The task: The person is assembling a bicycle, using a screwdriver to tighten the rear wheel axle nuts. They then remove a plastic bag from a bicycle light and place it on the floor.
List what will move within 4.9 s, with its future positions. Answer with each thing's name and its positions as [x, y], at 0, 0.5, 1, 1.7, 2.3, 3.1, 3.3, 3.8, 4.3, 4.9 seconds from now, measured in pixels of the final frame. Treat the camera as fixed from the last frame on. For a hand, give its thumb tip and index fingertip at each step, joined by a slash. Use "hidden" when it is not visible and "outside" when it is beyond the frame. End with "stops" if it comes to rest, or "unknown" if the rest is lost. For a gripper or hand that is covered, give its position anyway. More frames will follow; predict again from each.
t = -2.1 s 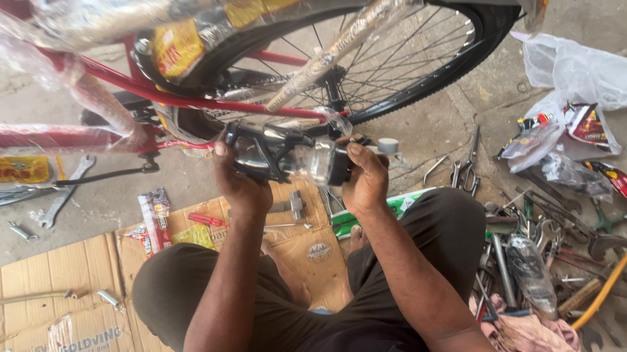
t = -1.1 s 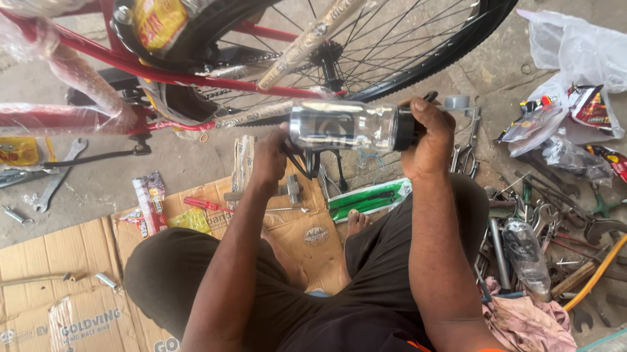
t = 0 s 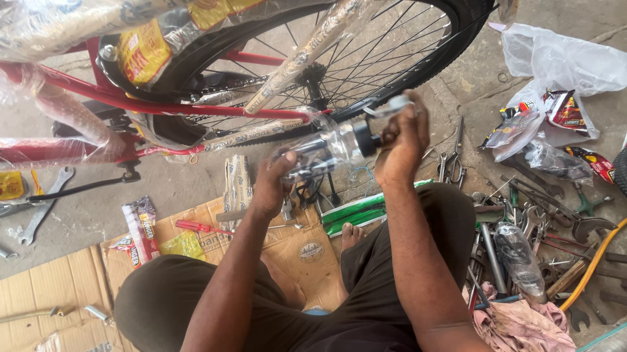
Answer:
clear water bottle with black cap: [333, 149] [317, 138] [313, 137] [315, 136] [279, 142] [428, 153] [433, 154] [439, 161] [361, 203] [400, 188]
left hand: [292, 156]/[299, 151] [279, 150]/[286, 140] [278, 151]/[282, 136] [296, 162]/[280, 136] [277, 167]/[231, 135] [398, 196]/[381, 140] [399, 193]/[386, 139] [383, 158]/[379, 152] [333, 206]/[327, 206] [338, 196]/[327, 193]
right hand: [412, 113]/[408, 97] [428, 108]/[401, 121] [369, 117]/[369, 118] [356, 128]/[348, 130] [317, 116]/[299, 120] [517, 149]/[510, 117] [509, 147]/[509, 124] [492, 139]/[465, 139] [367, 168]/[362, 176] [413, 156]/[417, 173]

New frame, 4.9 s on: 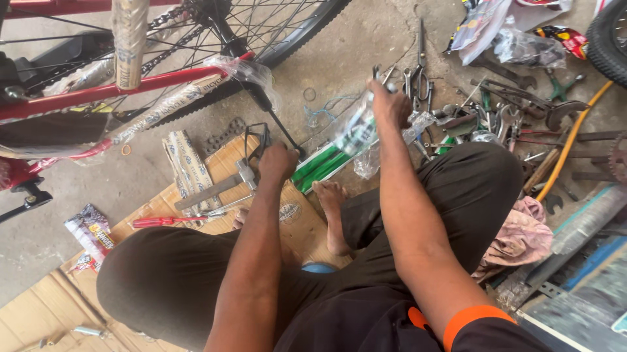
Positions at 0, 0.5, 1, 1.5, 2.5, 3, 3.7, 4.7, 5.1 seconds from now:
clear water bottle with black cap: [362, 122] [350, 161] [348, 155] [363, 165] [324, 171] [244, 100] [84, 145] [114, 141] [146, 123]
clear plastic bag: [377, 156] [377, 156] [377, 156] [377, 156] [232, 109] [193, 150] [46, 218] [7, 264] [78, 199]
left hand: [298, 148]/[287, 147] [297, 141]/[284, 141] [300, 137]/[287, 134] [302, 135]/[290, 132] [260, 118]/[242, 88] [153, 145]/[142, 135] [36, 156]/[51, 156] [50, 148]/[50, 137] [80, 128]/[75, 119]
right hand: [369, 82]/[378, 100] [342, 125]/[371, 130] [343, 116]/[361, 127] [348, 130]/[380, 129] [304, 194]/[268, 151] [264, 122]/[227, 34] [134, 155]/[106, 75] [129, 181]/[78, 104] [164, 136]/[162, 110]

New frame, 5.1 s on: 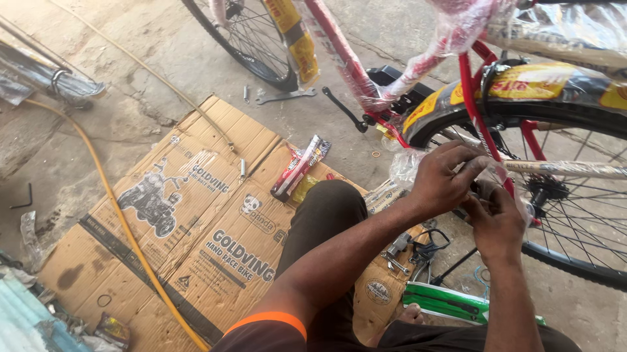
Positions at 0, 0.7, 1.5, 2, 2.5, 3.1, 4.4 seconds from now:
clear water bottle with black cap: [480, 186] [509, 212] [481, 215] [477, 214] [515, 251] [547, 264] outside
clear plastic bag: [460, 176] [503, 207] [493, 205] [483, 209] [526, 259] [557, 255] outside
left hand: [483, 161]/[482, 157] [483, 188]/[486, 180] [485, 184]/[485, 180] [486, 180]/[486, 174] [502, 244]/[527, 226] [542, 270]/[549, 261] outside/[544, 346]
right hand: [464, 195]/[474, 188] [525, 212]/[526, 211] [477, 255]/[511, 201] [478, 222]/[478, 220] [531, 226]/[533, 229] [545, 261]/[554, 254] outside

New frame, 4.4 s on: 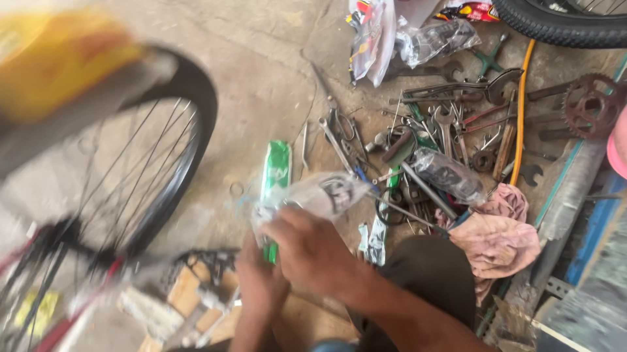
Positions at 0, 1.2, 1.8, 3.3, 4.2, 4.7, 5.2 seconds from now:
clear water bottle with black cap: [315, 198] [355, 222] [504, 244] hidden hidden hidden hidden
clear plastic bag: [304, 200] [352, 216] [483, 214] hidden hidden hidden hidden
left hand: [286, 243]/[272, 228] outside [303, 274]/[267, 189] unknown
right hand: [278, 238]/[267, 230] [349, 232]/[348, 220] outside unknown

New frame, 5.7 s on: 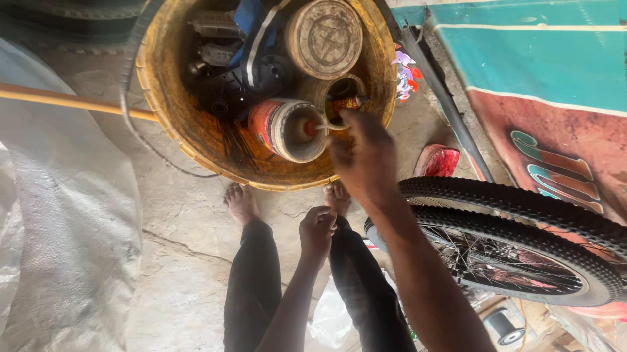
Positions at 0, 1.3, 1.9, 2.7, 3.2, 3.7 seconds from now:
pair of cups holding oil bottles: [309, 119] [370, 275] [392, 295] [389, 280] stops
round jar with beige lid: [325, 38] hidden hidden hidden hidden [358, 88]
left hand: [336, 208]/[335, 204] [329, 311]/[320, 298] [324, 306]/[320, 293] [335, 282]/[331, 272] [347, 273]/[340, 260] [347, 271]/[340, 258]
right hand: [333, 132]/[343, 117] [378, 286]/[379, 280] [401, 294]/[405, 295] [347, 239]/[354, 228] unknown

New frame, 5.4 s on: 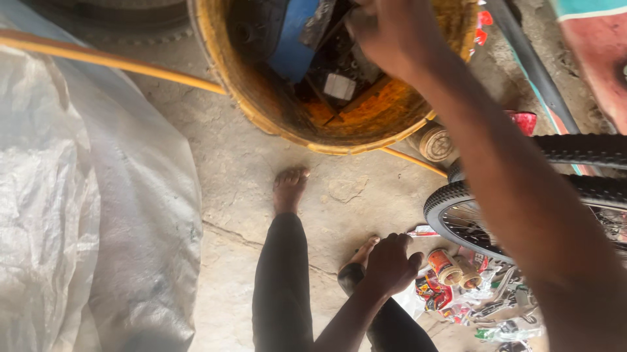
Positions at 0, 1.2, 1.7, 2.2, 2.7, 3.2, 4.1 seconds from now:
rectangular plastic tub of small parts: [343, 80] [344, 76] [374, 78] outside outside outside outside
left hand: [422, 254]/[409, 240] [424, 254]/[412, 239] [425, 233]/[418, 220] outside outside outside outside

